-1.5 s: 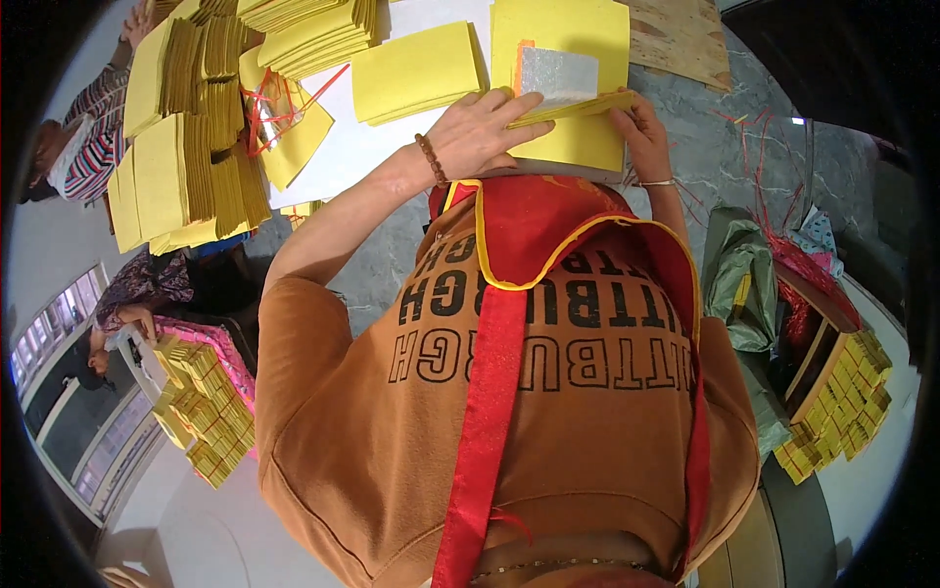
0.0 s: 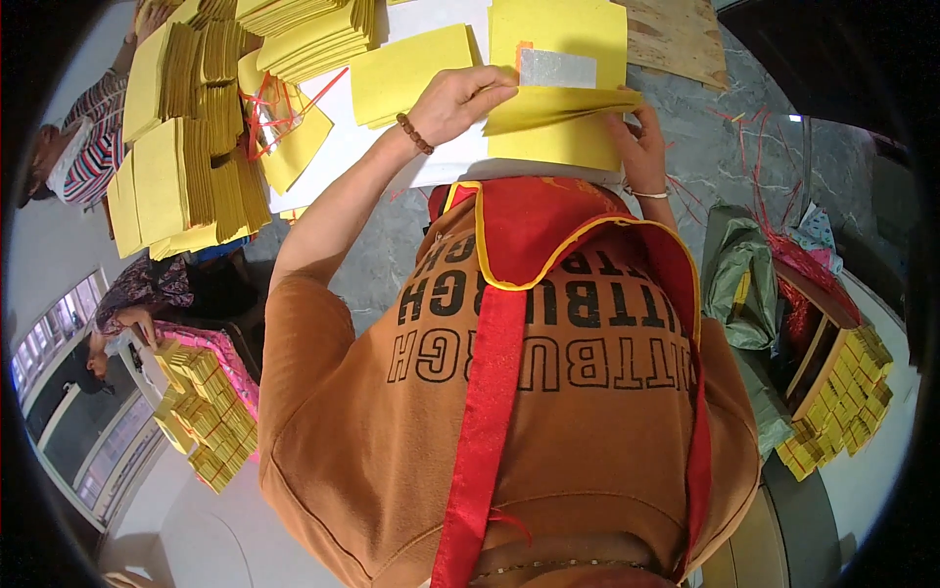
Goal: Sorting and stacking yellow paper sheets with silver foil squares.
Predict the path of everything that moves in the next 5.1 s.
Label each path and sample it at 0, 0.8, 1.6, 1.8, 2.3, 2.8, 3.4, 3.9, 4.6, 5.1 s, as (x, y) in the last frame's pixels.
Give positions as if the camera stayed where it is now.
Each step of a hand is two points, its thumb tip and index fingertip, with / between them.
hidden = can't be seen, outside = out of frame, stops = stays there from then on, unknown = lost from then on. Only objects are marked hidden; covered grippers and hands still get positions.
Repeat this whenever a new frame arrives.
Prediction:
bunch of yellow foil sheets with orange stripe: (558, 76) (558, 79) (557, 81) (557, 81) (557, 82) (559, 86) (537, 64) (536, 68) (544, 69) (544, 69)
left hand: (509, 95)/(507, 90) (505, 115)/(508, 119) (504, 114)/(506, 119) (502, 112)/(507, 118) (502, 112)/(507, 119) (516, 100)/(519, 112) (544, 65)/(547, 55) (569, 55)/(565, 48) (569, 59)/(564, 45) (571, 56)/(557, 21)
right hand: (609, 116)/(620, 93) (646, 111)/(628, 99) (638, 112)/(626, 99) (636, 112)/(627, 98) (639, 111)/(629, 98) (624, 111)/(622, 90) (552, 110)/(564, 73) (583, 52)/(564, 31) (604, 69)/(559, 52) (553, 90)/(574, 43)

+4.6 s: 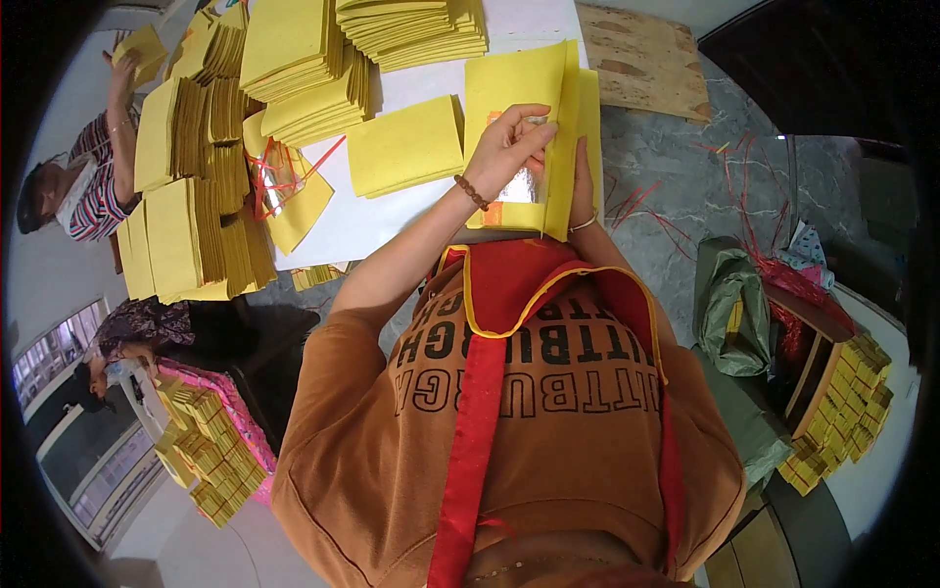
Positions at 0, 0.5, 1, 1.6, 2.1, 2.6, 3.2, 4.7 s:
left hand: (548, 131)/(545, 114) (549, 128)/(537, 91) (549, 129)/(532, 87) (558, 138)/(543, 96) (549, 131)/(542, 108) (529, 119)/(533, 102) (556, 132)/(545, 103) (549, 131)/(541, 103)
right hand: (581, 136)/(540, 120) (533, 164)/(554, 111) (543, 161)/(556, 112) (542, 163)/(553, 118) (555, 157)/(554, 117) (539, 161)/(554, 112) (544, 163)/(553, 116) (536, 165)/(550, 114)

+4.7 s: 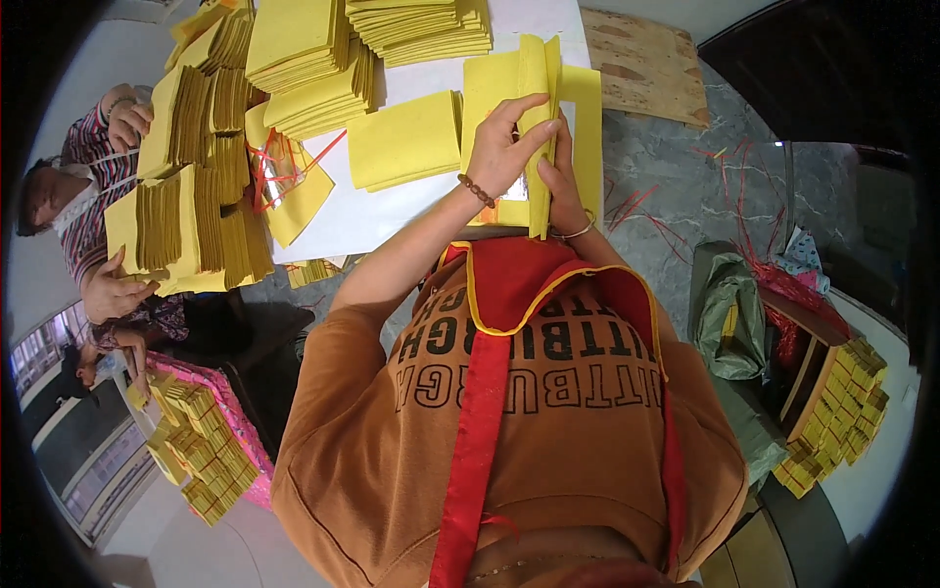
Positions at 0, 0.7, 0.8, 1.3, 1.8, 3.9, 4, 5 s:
left hand: (552, 127)/(543, 100) (531, 119)/(530, 102) (529, 115)/(528, 91) (547, 124)/(541, 99) (527, 119)/(527, 110) (545, 123)/(539, 105) stops

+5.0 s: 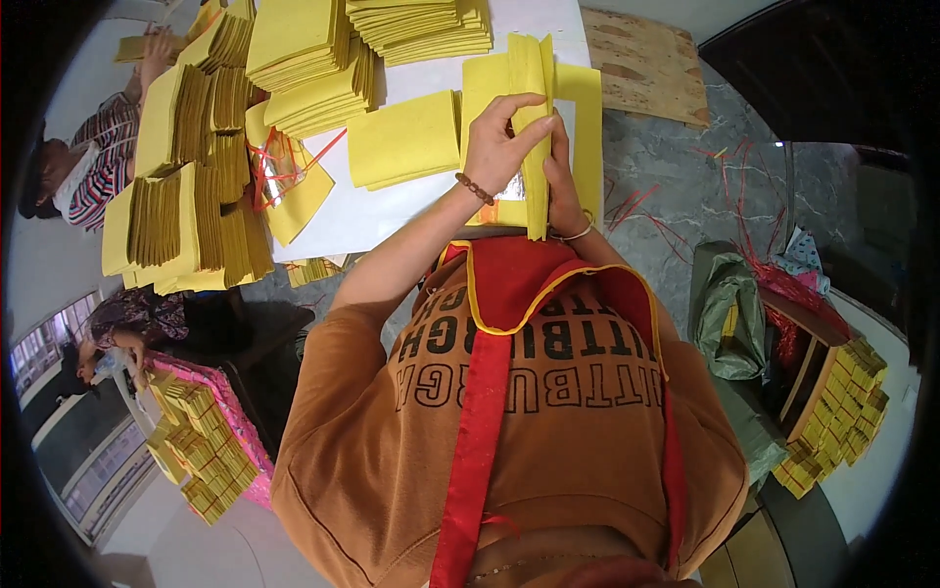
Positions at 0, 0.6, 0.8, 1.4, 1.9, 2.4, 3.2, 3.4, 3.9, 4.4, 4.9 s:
bunch of yellow foil sheets with orange stripe: (526, 138) (525, 137) (525, 137) (505, 143) (522, 143) (577, 112) (533, 168) (536, 172) (550, 146) (541, 132) (540, 132)
left hand: (545, 122)/(539, 103) (548, 124)/(540, 103) (543, 121)/(538, 106) (502, 112)/(500, 94) (539, 114)/(533, 80) (466, 103)/(459, 47) (501, 204)/(509, 181) (502, 207)/(509, 184) (505, 165)/(500, 147) (499, 144)/(479, 96) (506, 136)/(504, 105)
right hand: (544, 158)/(547, 113) (547, 157)/(550, 113) (554, 155)/(550, 111) (635, 134)/(623, 103) (570, 107)/(540, 102) (607, 117)/(593, 112) (604, 197)/(611, 163) (580, 212)/(578, 188) (581, 173)/(584, 154) (579, 155)/(590, 130) (577, 150)/(589, 130)

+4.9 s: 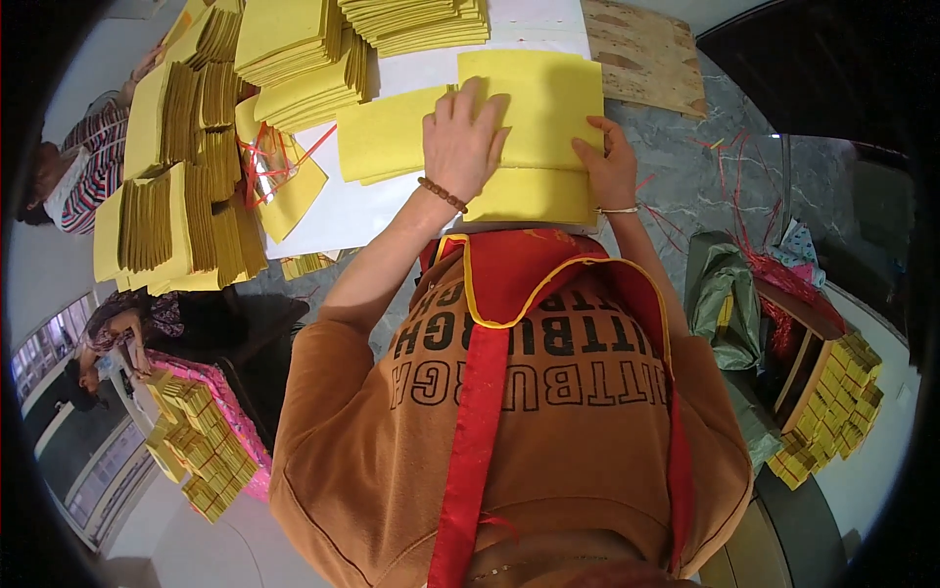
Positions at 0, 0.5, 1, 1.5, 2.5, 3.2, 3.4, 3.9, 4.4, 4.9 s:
bunch of yellow foil sheets with orange stripe: (538, 125) (534, 125) (530, 126) (489, 86) (395, 137) stops
bunch of yellow sheets with silver foil squares: (514, 144) (514, 144) (514, 144) (514, 144) (514, 144) (528, 146) (536, 144) (556, 145) (541, 139) (535, 145)
left hand: (502, 130)/(500, 98) (549, 177)/(559, 132) (540, 169)/(560, 137) (469, 112)/(491, 77) (426, 164)/(413, 129) (480, 144)/(500, 123) (492, 139)/(516, 121) (519, 155)/(551, 141) (485, 120)/(509, 103) (553, 143)/(551, 115)
right hand: (574, 143)/(587, 122) (573, 150)/(596, 118) (585, 152)/(596, 127) (619, 158)/(621, 136) (580, 175)/(593, 147) (586, 176)/(592, 153) (590, 175)/(595, 152) (606, 173)/(614, 152) (593, 167)/(602, 143) (580, 178)/(595, 144)

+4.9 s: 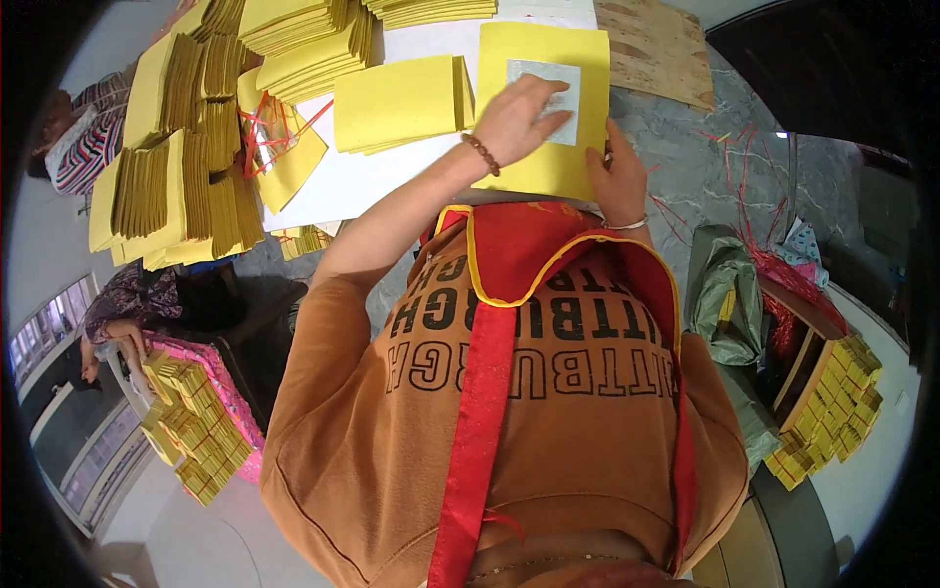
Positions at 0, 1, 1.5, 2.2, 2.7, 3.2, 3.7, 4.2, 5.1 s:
left hand: (562, 114)/(561, 87) (559, 92)/(563, 90) (555, 93)/(558, 88) (572, 110)/(548, 69) (565, 106)/(563, 88) (572, 113)/(563, 88) (576, 109)/(564, 78) (557, 109)/(549, 75) (550, 98)/(547, 85)
right hand: (588, 152)/(605, 120) (634, 132)/(611, 113) (602, 114)/(591, 100) (590, 105)/(562, 92) (580, 109)/(565, 86) (611, 114)/(567, 87) stops

